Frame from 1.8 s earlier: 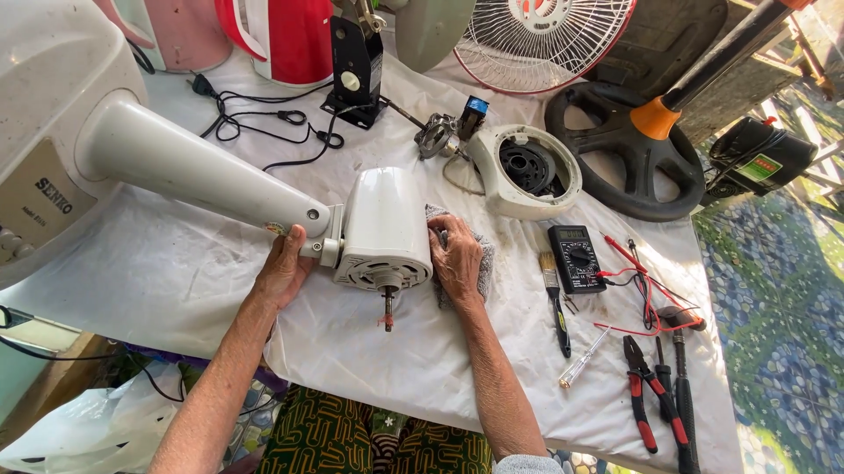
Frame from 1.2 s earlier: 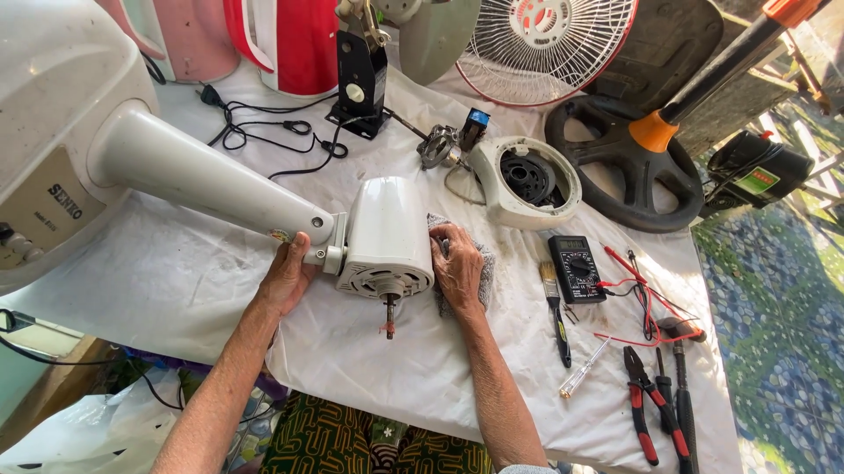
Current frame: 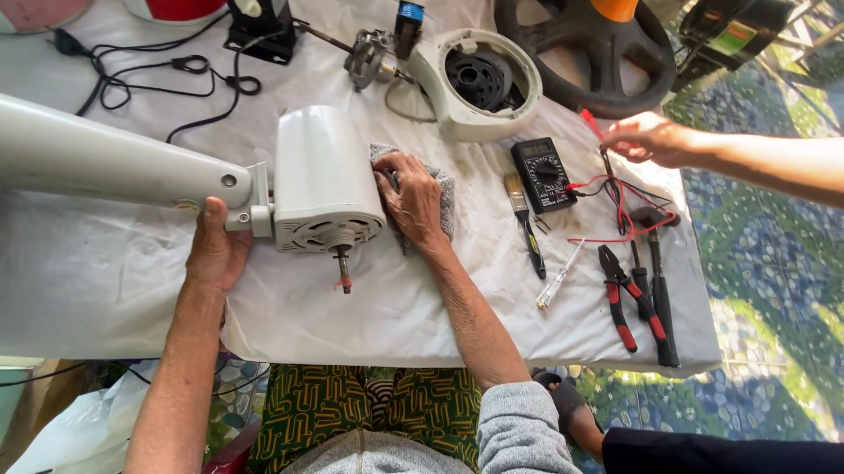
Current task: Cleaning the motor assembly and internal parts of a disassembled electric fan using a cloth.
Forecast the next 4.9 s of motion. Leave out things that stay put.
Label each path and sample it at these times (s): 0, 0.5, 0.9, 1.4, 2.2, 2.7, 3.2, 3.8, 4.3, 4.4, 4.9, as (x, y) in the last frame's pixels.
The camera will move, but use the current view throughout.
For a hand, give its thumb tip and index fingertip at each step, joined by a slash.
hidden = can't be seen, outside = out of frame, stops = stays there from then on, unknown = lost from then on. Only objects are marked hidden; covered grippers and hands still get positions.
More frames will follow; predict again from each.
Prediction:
black multimeter probe: (607, 162) (607, 162) (607, 162) (607, 162) (607, 162) (595, 147) (658, 106) (577, 129) (555, 149) stops
grey cleaning cloth: (421, 195) (424, 194) (421, 196) (421, 196) (409, 191) (416, 194) (416, 194) (416, 194) (416, 194) (416, 194) (393, 195)
right hand: (373, 174)/(376, 168) (377, 175)/(378, 170) (375, 176)/(377, 171) (377, 179)/(379, 170) (408, 165)/(409, 157) (606, 151)/(605, 156) (661, 70)/(676, 67) (596, 136)/(586, 130) (453, 172)/(449, 167) (431, 183)/(427, 176) (385, 206)/(380, 174)

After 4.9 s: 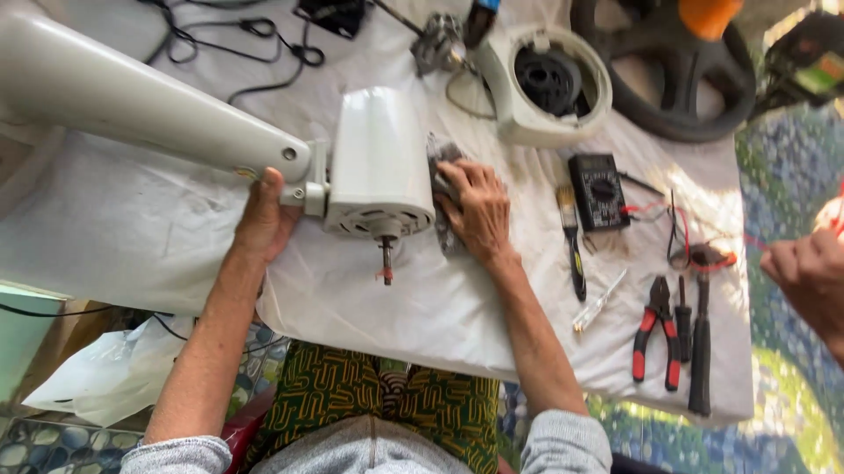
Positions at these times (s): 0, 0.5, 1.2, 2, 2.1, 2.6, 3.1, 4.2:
left hand: (269, 171)/(290, 147) (276, 163)/(294, 152) stops

